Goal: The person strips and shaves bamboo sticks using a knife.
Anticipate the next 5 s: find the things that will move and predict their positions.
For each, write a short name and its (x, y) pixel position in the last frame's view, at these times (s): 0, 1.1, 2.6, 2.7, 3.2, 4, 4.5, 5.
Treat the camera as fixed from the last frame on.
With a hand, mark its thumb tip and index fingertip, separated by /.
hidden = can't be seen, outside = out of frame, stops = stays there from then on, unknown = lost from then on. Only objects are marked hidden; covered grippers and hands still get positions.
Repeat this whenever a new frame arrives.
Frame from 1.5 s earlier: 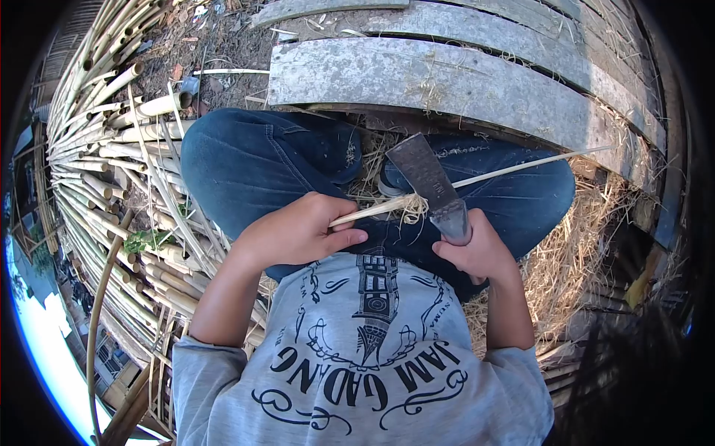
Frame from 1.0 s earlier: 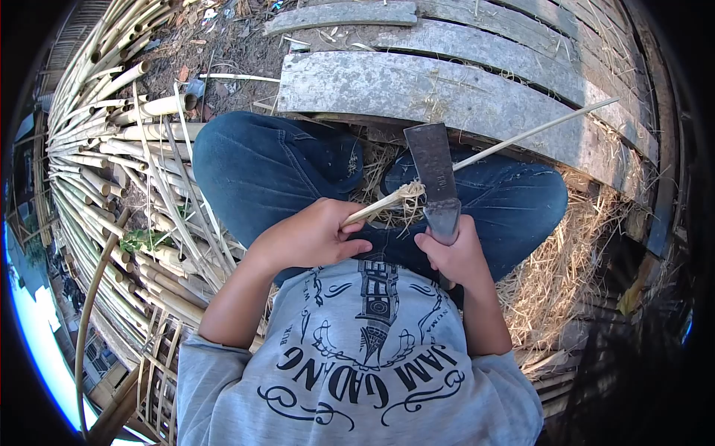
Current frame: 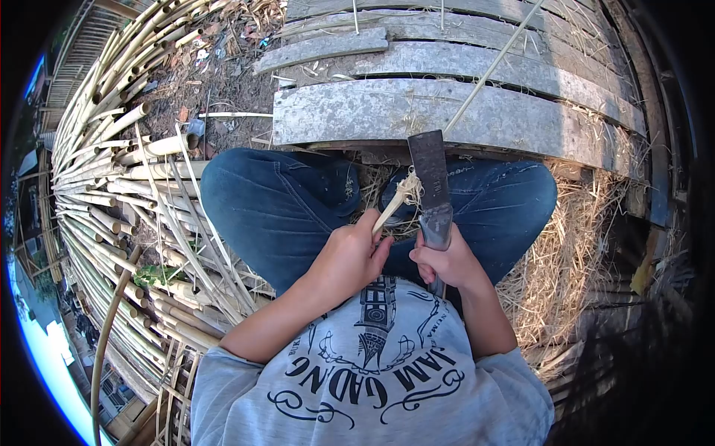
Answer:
metal-handled knife: (435, 210) (424, 207) (423, 209) (431, 204) (416, 216) (424, 206) (427, 204) (421, 206)
thin bamboo stick: (449, 128) (446, 153) (429, 152) (428, 151) (424, 158) (423, 152) stops
left hand: (391, 240)/(373, 236) (367, 235)/(360, 231) (362, 238)/(355, 230) (359, 238)/(352, 229) (363, 235)/(355, 225) (362, 236)/(351, 230) (367, 231)/(352, 226) (374, 226)/(362, 227)
right hand: (410, 251)/(423, 254) (409, 252)/(421, 247) (414, 240)/(416, 217) (423, 231)/(427, 214) (406, 247)/(405, 227) (416, 235)/(417, 215) (411, 236)/(412, 215) (410, 228)/(424, 203)

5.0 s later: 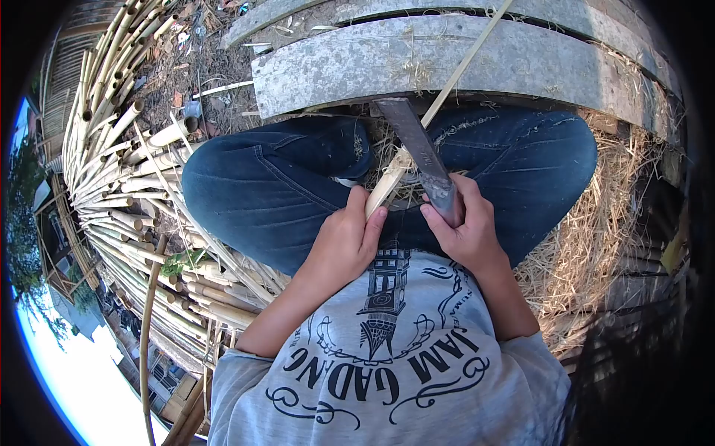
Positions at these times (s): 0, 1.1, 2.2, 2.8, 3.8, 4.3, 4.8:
metal-handled knife: (435, 178) (529, 132) (537, 149) (494, 151) (476, 111) (457, 117) (458, 109)
thin bamboo stick: (436, 106) (426, 123) (460, 147) (442, 119) (424, 122) (412, 113) (412, 112)
left hand: (379, 207)/(366, 207) (357, 240)/(347, 255) (390, 259)/(383, 268) (381, 245)/(382, 254) (350, 241)/(347, 259) (329, 239)/(328, 256) (329, 239)/(316, 244)
right hand: (423, 207)/(438, 175) (514, 157)/(526, 133) (521, 179)/(538, 158) (498, 170)/(507, 153) (482, 138)/(495, 120) (475, 145)/(483, 122) (454, 122)/(485, 116)

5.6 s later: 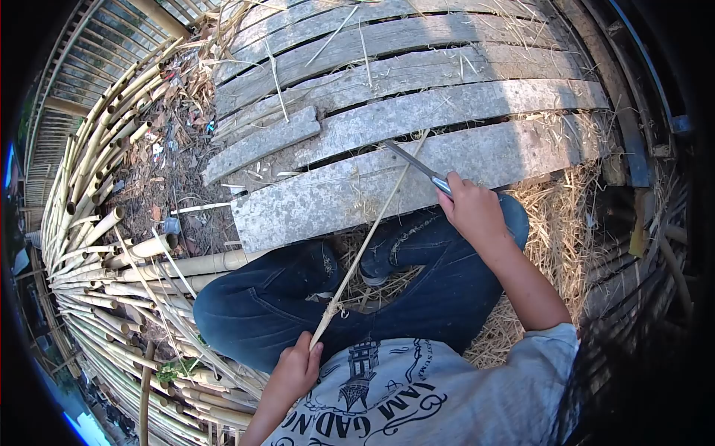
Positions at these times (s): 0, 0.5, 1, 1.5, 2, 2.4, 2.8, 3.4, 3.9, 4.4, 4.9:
metal-handled knife: (438, 181) (424, 209) (442, 170) (457, 158) (442, 195) (444, 194) (426, 221) (431, 203) (442, 190) (418, 215) (399, 227)
thin bamboo stick: (370, 236) (367, 239) (366, 241) (368, 241) (371, 247) (360, 258) (364, 251) (365, 249) (363, 252) (356, 251) (354, 253)
left hand: (320, 344)/(311, 349) (320, 345)/(311, 350) (321, 347)/(311, 352) (321, 348)/(312, 352) (325, 352)/(312, 355) (314, 359)/(301, 361) (316, 353)/(302, 356) stops
right hand: (437, 199)/(451, 191) (427, 219)/(440, 209) (443, 186)/(456, 176) (456, 172)/(470, 163) (441, 209)/(456, 203) (440, 196)/(441, 206) (425, 227)/(423, 237) (425, 209)/(428, 216) (435, 200)/(436, 207) (415, 217)/(418, 221) (396, 237)/(400, 239)

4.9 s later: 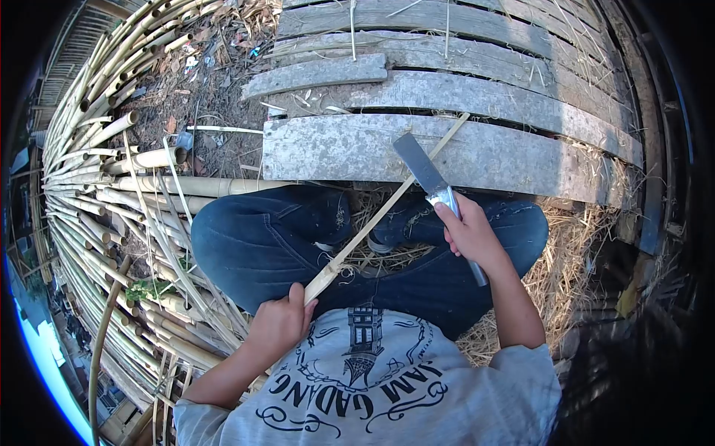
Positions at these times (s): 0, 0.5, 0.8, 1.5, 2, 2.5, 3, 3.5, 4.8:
metal-handled knife: (440, 196) (463, 179) (467, 167) (465, 168) (468, 172) (455, 189) (455, 182) (456, 186) (460, 179)
right hand: (437, 204)/(436, 209) (459, 184)/(457, 192) (459, 172)/(459, 180) (461, 171)/(460, 182) (465, 175)/(465, 187) (451, 194)/(451, 202) (448, 189)/(445, 194) (450, 193)/(450, 195) (455, 186)/(453, 191)

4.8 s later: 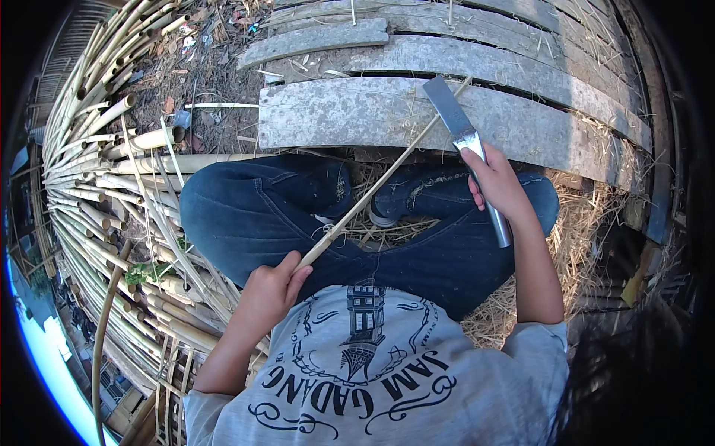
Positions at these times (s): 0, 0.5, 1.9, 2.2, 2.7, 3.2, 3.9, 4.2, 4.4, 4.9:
metal-handled knife: (467, 144) (466, 144) (433, 183) (427, 188) (396, 225) (389, 250) (402, 236) (405, 231) (400, 229) (417, 194)
thin bamboo stick: (387, 176) (388, 175) (388, 175) (387, 179) (385, 181) (394, 191) (421, 179) (427, 164) (428, 154) (466, 65)
left hand: (308, 269)/(294, 270) (309, 268)/(294, 269) (312, 267)/(298, 269) (313, 267)/(298, 269) (313, 265)/(297, 270) (320, 271)/(301, 274) (335, 238)/(317, 239) (337, 223)/(319, 227) (339, 213)/(320, 219) (344, 147)/(322, 165)
right hand: (462, 150)/(460, 157) (462, 147)/(460, 155) (431, 191)/(427, 194) (424, 197)/(421, 203) (396, 234)/(393, 237) (385, 262)/(382, 258) (400, 243)/(398, 248) (401, 239)/(396, 246) (394, 239)/(389, 245) (408, 218)/(398, 214)

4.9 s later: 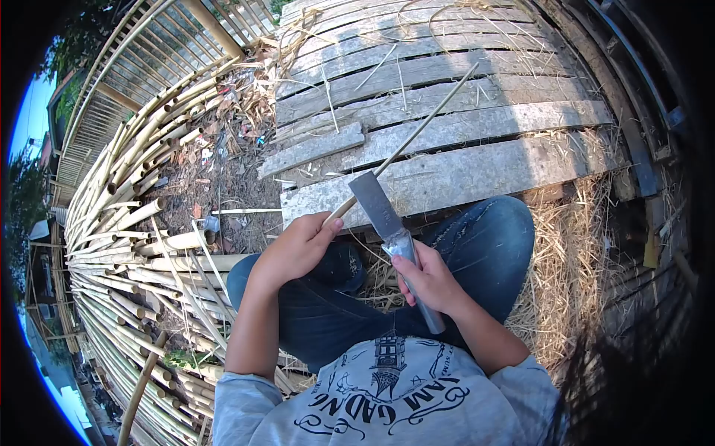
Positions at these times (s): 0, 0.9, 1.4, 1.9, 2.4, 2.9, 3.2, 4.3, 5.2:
metal-handled knife: (397, 241) (490, 55) (469, 56) (468, 79) (465, 86) (471, 83) (478, 90) (508, 58) (446, 173)
thin bamboo stick: (403, 147) (471, 57) (451, 62) (452, 78) (450, 89) (457, 81) (459, 90) (476, 46) (388, 170)
left hand: (341, 221)/(331, 236) (290, 87)/(328, 21) (301, 255)/(396, 240) (279, 307)/(315, 285) (286, 330)/(333, 301) (299, 335)/(360, 295) (294, 355)/(358, 318) (461, 298)/(479, 214) (325, 200)/(288, 213)
right hand: (392, 257)/(389, 259) (453, 55)/(468, 59) (433, 70)/(449, 69) (432, 95)/(447, 95) (429, 105)/(443, 102) (432, 95)/(449, 96) (437, 99)/(452, 101) (454, 45)/(470, 53) (422, 181)/(430, 184)

